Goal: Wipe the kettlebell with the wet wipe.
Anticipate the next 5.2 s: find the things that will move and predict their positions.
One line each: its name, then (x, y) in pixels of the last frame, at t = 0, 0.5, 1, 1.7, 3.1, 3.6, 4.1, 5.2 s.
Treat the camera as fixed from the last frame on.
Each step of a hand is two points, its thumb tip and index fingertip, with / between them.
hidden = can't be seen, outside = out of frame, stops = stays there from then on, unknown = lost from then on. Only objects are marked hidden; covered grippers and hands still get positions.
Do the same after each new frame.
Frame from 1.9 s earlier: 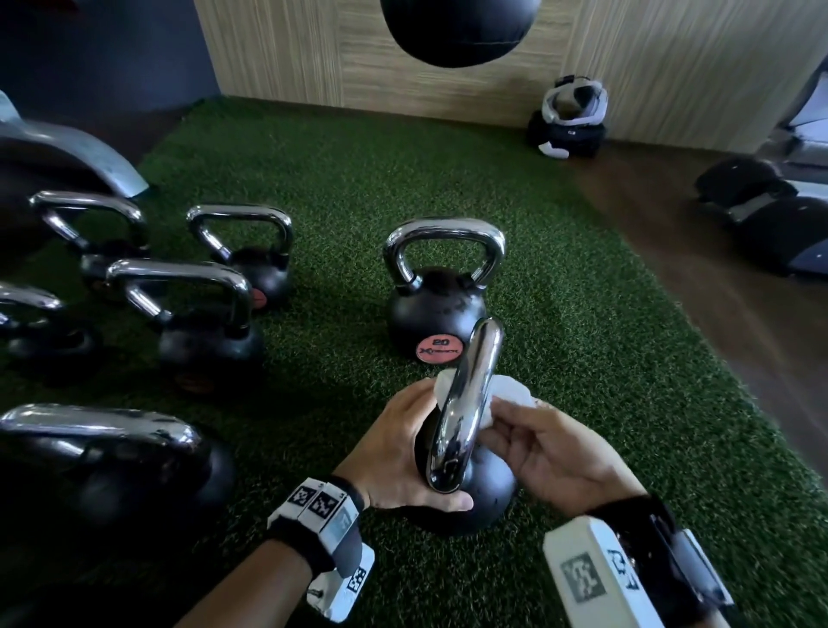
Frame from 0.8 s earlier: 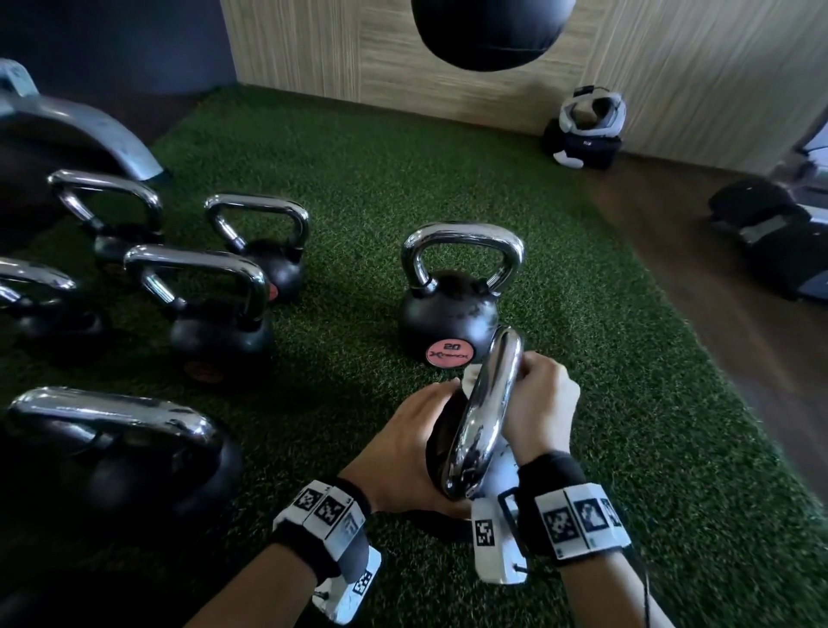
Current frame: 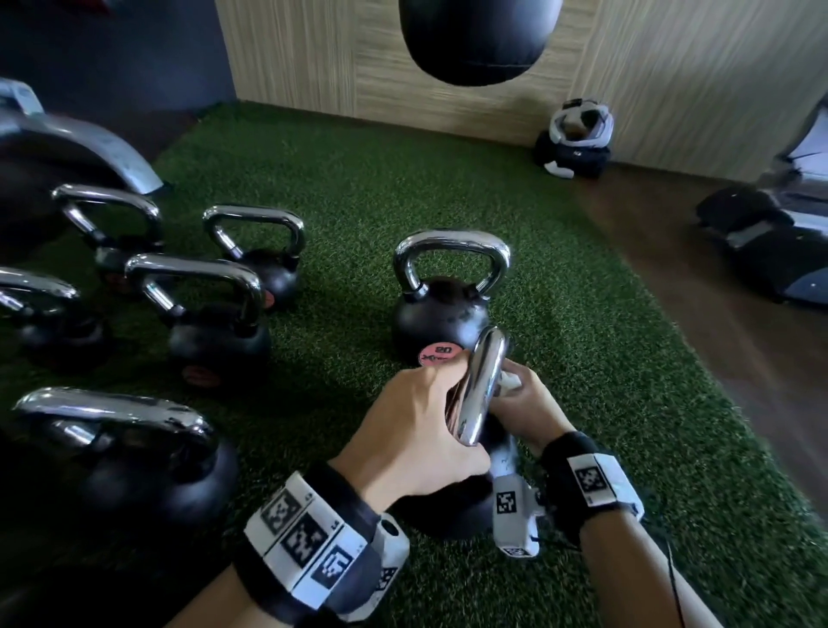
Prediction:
white wet wipe: (510, 382) (541, 428) (545, 440) (550, 278) (499, 246) (513, 269) (497, 308) (449, 217)
black kettlebell with chrome handle: (468, 453) (462, 447) (463, 447) (471, 434) stops
black kettlebell with chrome handle: (444, 302) (444, 302) (444, 302) (444, 302) (433, 285) (434, 284) (436, 284) (442, 288)
left hand: (480, 446)/(482, 394) (417, 421)/(500, 357) (413, 410)/(496, 358) (416, 309)/(398, 281) (439, 298)/(427, 290) (439, 299)/(429, 289) (430, 299)/(414, 300) (432, 206)/(447, 187)
right hand: (469, 404)/(478, 379) (492, 411)/(517, 408) (493, 422)/(519, 420) (536, 284)/(540, 265) (501, 243)/(488, 227) (500, 268)/(498, 277) (499, 314)/(492, 315) (481, 283)/(494, 263)

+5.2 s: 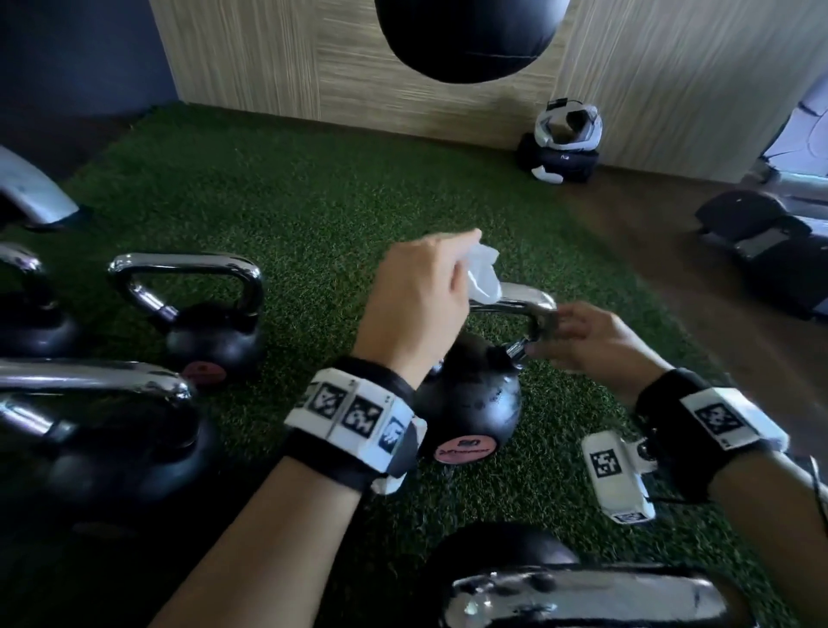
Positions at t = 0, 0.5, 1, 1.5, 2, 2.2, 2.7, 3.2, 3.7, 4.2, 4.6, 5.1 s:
white wet wipe: (481, 273) (453, 278) (412, 302) (400, 350) (436, 304) (441, 307) (458, 263) (485, 275) (506, 356) (502, 392) (453, 321) (497, 242)
left hand: (457, 258)/(475, 227) (438, 273)/(443, 266) (397, 312)/(399, 288) (416, 354)/(415, 364) (441, 315)/(429, 341) (444, 295)/(440, 333) (458, 270)/(468, 283) (475, 289)/(467, 274) (499, 383)/(491, 366) (493, 404)/(492, 395) (454, 330)/(440, 311) (492, 258)/(492, 259)
right hand: (521, 355)/(531, 320) (486, 362)/(492, 347) (492, 361)/(493, 346) (487, 363)/(494, 348) (520, 422)/(510, 409) (497, 366)/(502, 367) (467, 356)/(460, 359) (467, 352)/(460, 349) (480, 380)/(476, 368) (467, 373)/(469, 368) (525, 336)/(516, 324) (503, 277)/(508, 242)

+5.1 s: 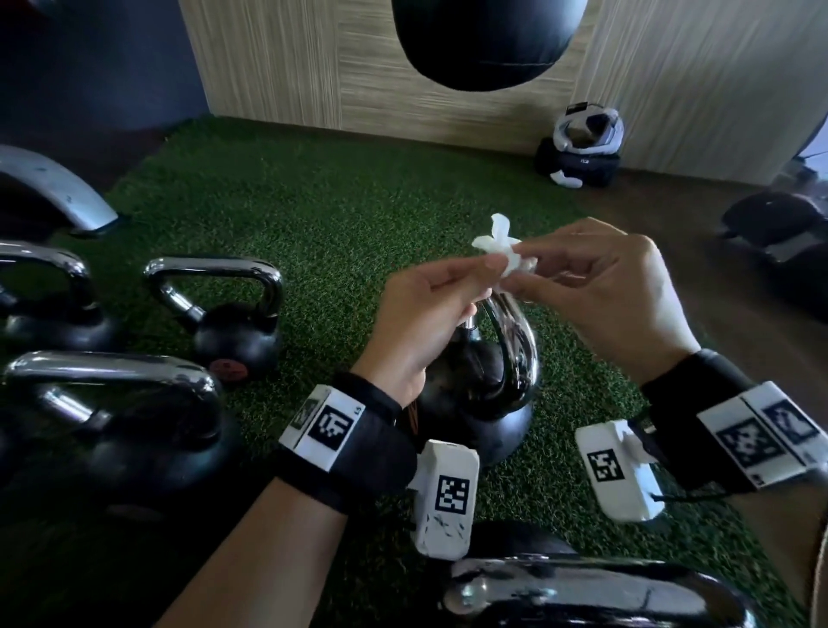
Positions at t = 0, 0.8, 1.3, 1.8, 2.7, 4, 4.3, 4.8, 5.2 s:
white wet wipe: (502, 246) (532, 304) (498, 317) (507, 267) (499, 351) hidden (461, 315) (505, 307) (468, 288)
left hand: (496, 262)/(498, 263) (505, 399)/(461, 329) (501, 422)/(488, 336) (495, 423)/(484, 333) (483, 418)/(491, 349) (485, 419)/(463, 371) (486, 418)/(466, 355) (486, 418)/(466, 348) (473, 420)/(458, 341)
right hand: (508, 280)/(513, 247) (531, 321)/(541, 317) (490, 331)/(498, 337) (507, 288)/(505, 281) (492, 368)/(509, 361) (473, 376)/(463, 377) (487, 345)/(475, 334) (480, 323)/(503, 318) (483, 297)/(498, 297)

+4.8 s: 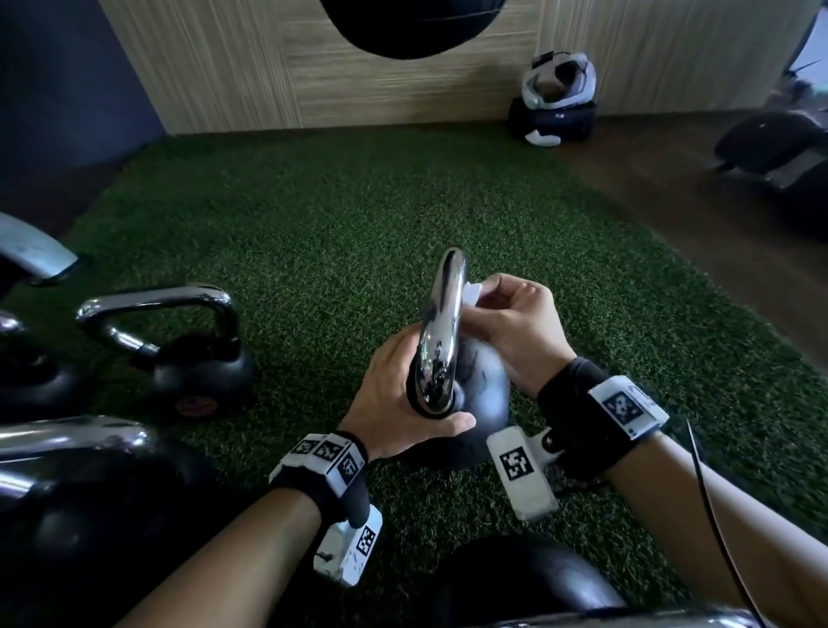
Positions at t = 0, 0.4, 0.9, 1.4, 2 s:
white wet wipe: (471, 294) (432, 278) (431, 305) (469, 241) hidden
left hand: (471, 419)/(440, 343) (457, 423)/(431, 338) (471, 418)/(431, 332) (471, 316)/(456, 305) (430, 361)/(447, 292)
right hand: (446, 315)/(471, 306) (450, 284)/(464, 283) (465, 298)/(466, 303) (474, 251)/(457, 233) (466, 271)/(460, 255)

